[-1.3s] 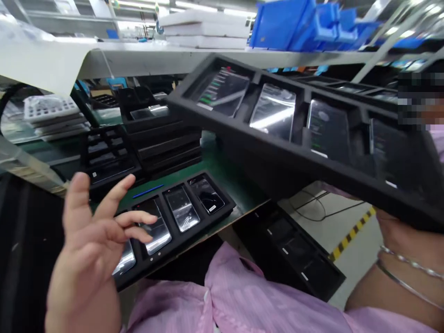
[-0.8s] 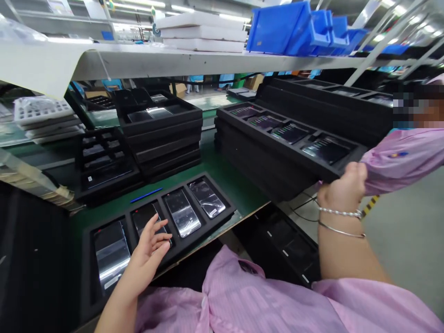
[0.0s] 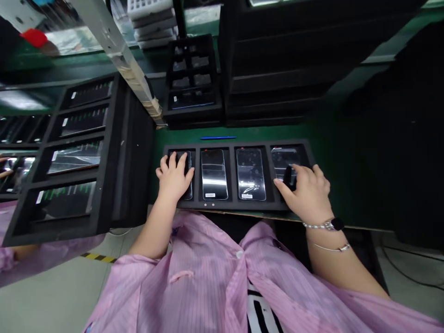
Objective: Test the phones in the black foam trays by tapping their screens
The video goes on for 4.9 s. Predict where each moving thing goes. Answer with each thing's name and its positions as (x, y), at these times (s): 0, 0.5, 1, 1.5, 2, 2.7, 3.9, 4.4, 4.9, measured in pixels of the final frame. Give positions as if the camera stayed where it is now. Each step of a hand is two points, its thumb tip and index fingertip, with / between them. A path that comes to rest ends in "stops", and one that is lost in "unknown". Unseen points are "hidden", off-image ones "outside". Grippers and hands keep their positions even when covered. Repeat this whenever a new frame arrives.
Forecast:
left hand: (192, 169)/(185, 154) (213, 167)/(209, 146) (224, 168)/(225, 146) (173, 189)/(164, 177) (200, 216)/(188, 191) (206, 178)/(183, 146) (217, 229)/(210, 203) (177, 171)/(164, 150) (183, 182)/(170, 164)
right hand: (276, 180)/(289, 165) (260, 191)/(271, 168) (244, 189)/(252, 171) (307, 187)/(326, 177) (296, 208)/(310, 182) (269, 182)/(282, 155) (262, 224)/(265, 205) unknown

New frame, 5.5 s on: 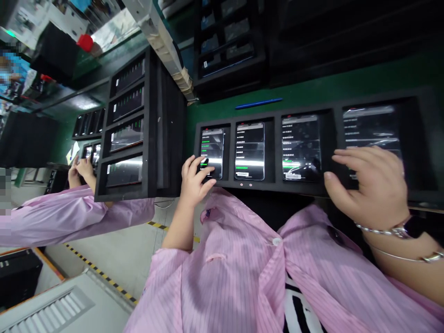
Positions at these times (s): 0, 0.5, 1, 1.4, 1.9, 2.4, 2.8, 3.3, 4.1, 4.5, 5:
left hand: (215, 178)/(212, 167) (249, 166)/(233, 135) (255, 164)/(241, 141) (245, 158)/(228, 137) (214, 158)/(196, 139) (211, 156)/(191, 138) (236, 171)/(224, 145) (261, 180)/(251, 160) (260, 178)/(252, 157) stops
right hand: (323, 173)/(329, 160) (316, 169)/(320, 153) (281, 171)/(292, 143) (291, 167)/(304, 139) (335, 163)/(407, 121) (343, 163)/(401, 127) (355, 172)/(393, 142) (303, 184)/(319, 157) (302, 179)/(325, 147) stops

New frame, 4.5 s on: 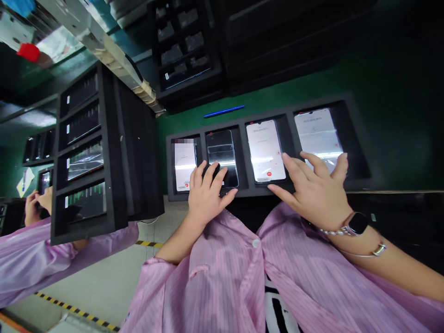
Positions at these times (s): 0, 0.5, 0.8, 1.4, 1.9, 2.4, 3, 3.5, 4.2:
right hand: (271, 184)/(282, 154) (271, 184)/(284, 153) (271, 184)/(284, 152) (271, 185)/(277, 159) (326, 174)/(345, 147) (323, 176)/(338, 151) (271, 185)/(275, 165) (281, 181)/(283, 189) (277, 181)/(285, 189)

